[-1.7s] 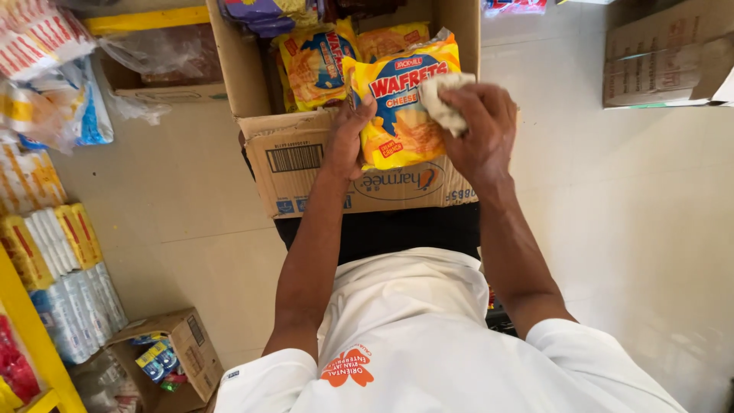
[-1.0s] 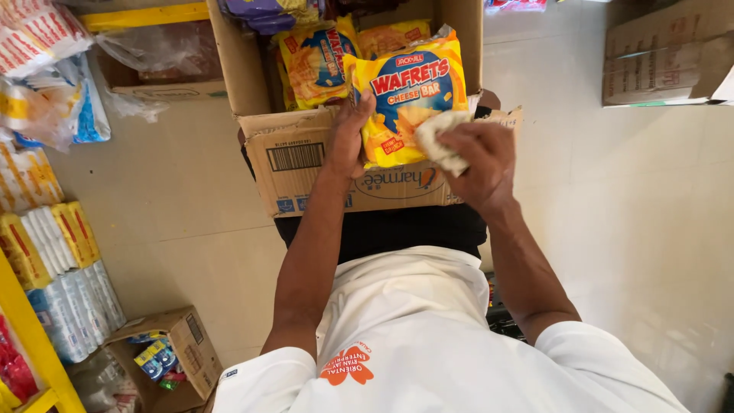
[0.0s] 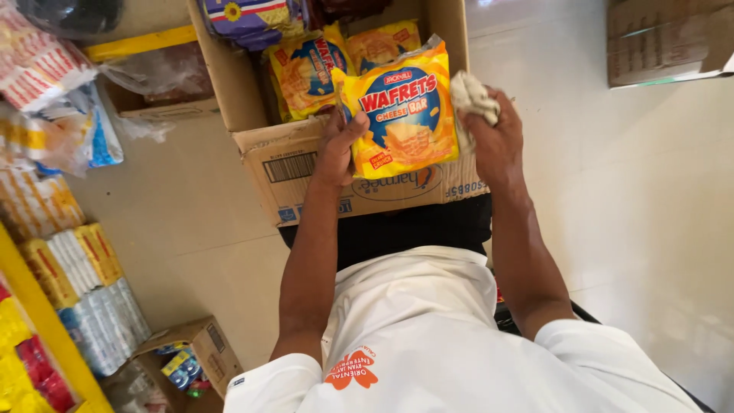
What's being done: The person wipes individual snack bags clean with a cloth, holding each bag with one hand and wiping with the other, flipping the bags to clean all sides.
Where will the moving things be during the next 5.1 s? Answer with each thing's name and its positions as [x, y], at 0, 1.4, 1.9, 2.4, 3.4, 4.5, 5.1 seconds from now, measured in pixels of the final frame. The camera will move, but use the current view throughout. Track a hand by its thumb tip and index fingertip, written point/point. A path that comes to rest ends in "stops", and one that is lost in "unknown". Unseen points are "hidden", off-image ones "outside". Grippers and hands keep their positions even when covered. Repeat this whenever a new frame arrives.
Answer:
yellow Wafrets snack bag: [400, 112] [396, 107] [387, 111] [394, 105] [404, 128] [374, 107] [370, 108]
off-white cloth: [473, 100] [388, 155] [400, 81] [428, 127] [480, 97] [389, 138] [377, 103]
left hand: [360, 115]/[365, 93] [330, 97]/[364, 87] [347, 100]/[364, 84] [340, 100]/[361, 84] [371, 140]/[375, 107] [342, 117]/[345, 92] [350, 125]/[349, 100]
right hand: [463, 113]/[467, 93] [408, 171]/[386, 156] [406, 95]/[404, 65] [427, 152]/[423, 131] [471, 109]/[474, 92] [401, 158]/[389, 151] [382, 121]/[378, 106]

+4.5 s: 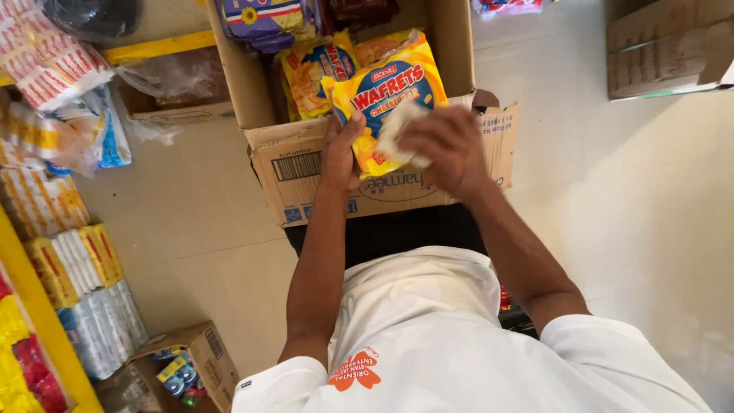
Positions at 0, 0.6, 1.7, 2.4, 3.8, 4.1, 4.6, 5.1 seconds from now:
yellow Wafrets snack bag: [388, 106] [383, 107] [388, 107] [394, 108] [405, 127] [404, 133] [390, 120] [420, 146]
off-white cloth: [403, 133] [393, 98] [389, 131] [384, 161] [474, 103] [472, 115] [470, 126] [479, 116]
left hand: [357, 114]/[359, 92] [364, 123]/[364, 99] [352, 122]/[361, 99] [352, 117]/[357, 95] [372, 142]/[372, 105] [370, 150]/[374, 114] [351, 138]/[356, 105] [381, 161]/[390, 131]
right hand: [414, 154]/[404, 145] [397, 116]/[394, 100] [404, 156]/[389, 136] [395, 180]/[383, 160] [473, 115]/[474, 90] [467, 125]/[465, 103] [465, 138]/[462, 120] [462, 127]/[438, 118]

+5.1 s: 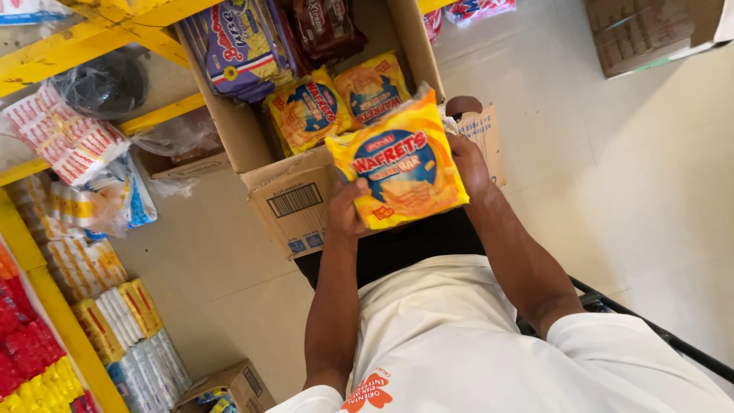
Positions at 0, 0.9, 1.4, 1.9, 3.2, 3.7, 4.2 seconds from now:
yellow Wafrets snack bag: [399, 163] [376, 129] [374, 129] [368, 134] [372, 153] [364, 145] [360, 145]
off-white cloth: [451, 125] [421, 127] [383, 157] [355, 121] [366, 180] [357, 144] [345, 131]
left hand: [363, 183]/[369, 154] [339, 152]/[350, 128] [344, 149]/[341, 124] [347, 150]/[344, 130] [313, 147]/[362, 123] [300, 148]/[359, 111] [310, 161]/[339, 117]
right hand: [436, 138]/[413, 134] [418, 142]/[418, 122] [393, 177]/[379, 165] [365, 140]/[352, 118] [373, 195]/[362, 182] [368, 164]/[352, 149] [359, 150]/[343, 134]

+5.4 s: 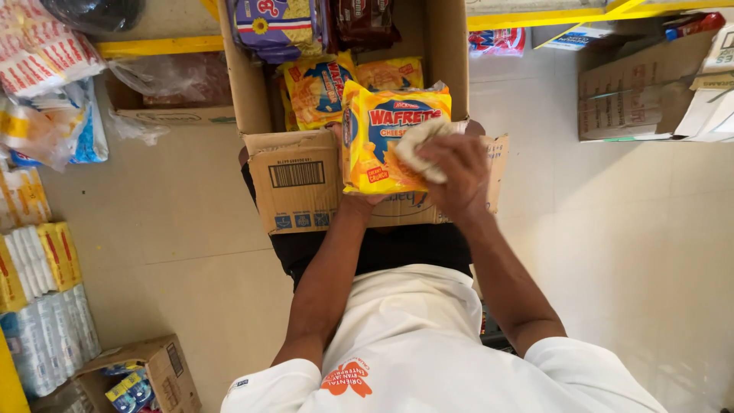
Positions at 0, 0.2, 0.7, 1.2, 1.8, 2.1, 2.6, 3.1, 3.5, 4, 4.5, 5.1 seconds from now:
yellow Wafrets snack bag: [397, 138] [396, 138] [398, 137] [394, 141] [397, 145] [399, 135] [398, 137] [399, 143] [399, 142] [398, 142] [395, 141] [413, 133]
off-white cloth: [422, 149] [380, 179] [417, 170] [391, 129] [430, 118] [352, 161] [367, 128] [441, 164] [431, 149] [443, 126] [465, 142] [487, 132]
left hand: [332, 124]/[389, 104] [331, 125]/[393, 112] [329, 129]/[383, 108] [334, 128]/[381, 108] [336, 129]/[382, 108] [336, 131]/[380, 118] [337, 126]/[376, 119] [343, 131]/[382, 113] [339, 128]/[392, 111] [339, 132]/[388, 113] [337, 135]/[381, 116] [352, 125]/[388, 113]
right hand: [424, 164]/[423, 151] [386, 196]/[378, 183] [422, 187]/[417, 176] [389, 149]/[393, 126] [425, 130]/[433, 115] [363, 180]/[354, 163] [381, 152]/[369, 135] [443, 167]/[447, 153] [431, 168]/[437, 150] [443, 134]/[450, 122] [454, 152]/[458, 140] [481, 142]/[479, 120]

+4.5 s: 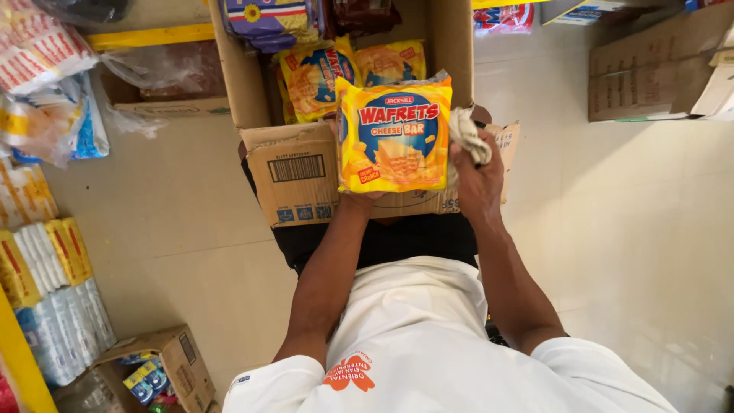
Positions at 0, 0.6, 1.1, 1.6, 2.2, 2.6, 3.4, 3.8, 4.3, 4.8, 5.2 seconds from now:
yellow Wafrets snack bag: [395, 134] [413, 126] [413, 128] [410, 129] [407, 128] [411, 130] [408, 132] [407, 121] [414, 124] [412, 121] [401, 126]
off-white cloth: [468, 134] [491, 124] [506, 115] [405, 148] [401, 147] [410, 172] [445, 109] [503, 104] [501, 102] [442, 137] [433, 94]
left hand: [334, 129]/[379, 108] [348, 119]/[386, 105] [368, 140]/[389, 124] [377, 153]/[388, 131] [366, 141]/[390, 129] [361, 135]/[391, 123] [398, 153]/[397, 131] [384, 146]/[395, 120] [385, 144]/[393, 119] [386, 142]/[399, 119] [381, 146]/[391, 123]
right hand: [457, 145]/[461, 133] [485, 134]/[483, 111] [492, 124]/[506, 112] [410, 162]/[409, 145] [405, 160]/[401, 145] [408, 186]/[405, 173] [438, 119]/[453, 92] [514, 106]/[522, 82] [487, 106]/[503, 84] [430, 159]/[445, 124] [427, 111]/[443, 76]

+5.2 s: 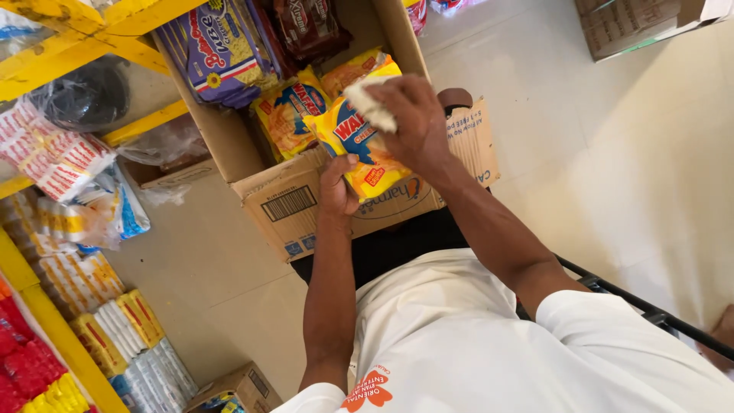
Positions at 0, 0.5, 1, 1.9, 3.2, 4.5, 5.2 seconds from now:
yellow Wafrets snack bag: [367, 135] [371, 127] [374, 133] [369, 132] [359, 153] [360, 148] [363, 145]
off-white cloth: [370, 102] [407, 133] [382, 163] [408, 172] [447, 130] [380, 132] [389, 139]
left hand: [352, 159]/[357, 135] [353, 158]/[357, 131] [338, 149]/[353, 129] [344, 161]/[353, 134] [330, 182]/[337, 148] [345, 171]/[347, 144] [346, 171]/[346, 144]
right hand: [373, 118]/[371, 84] [404, 150]/[403, 123] [385, 179]/[373, 154] [409, 185]/[408, 163] [447, 117]/[448, 105] [383, 110]/[387, 91] [382, 133]/[404, 116]

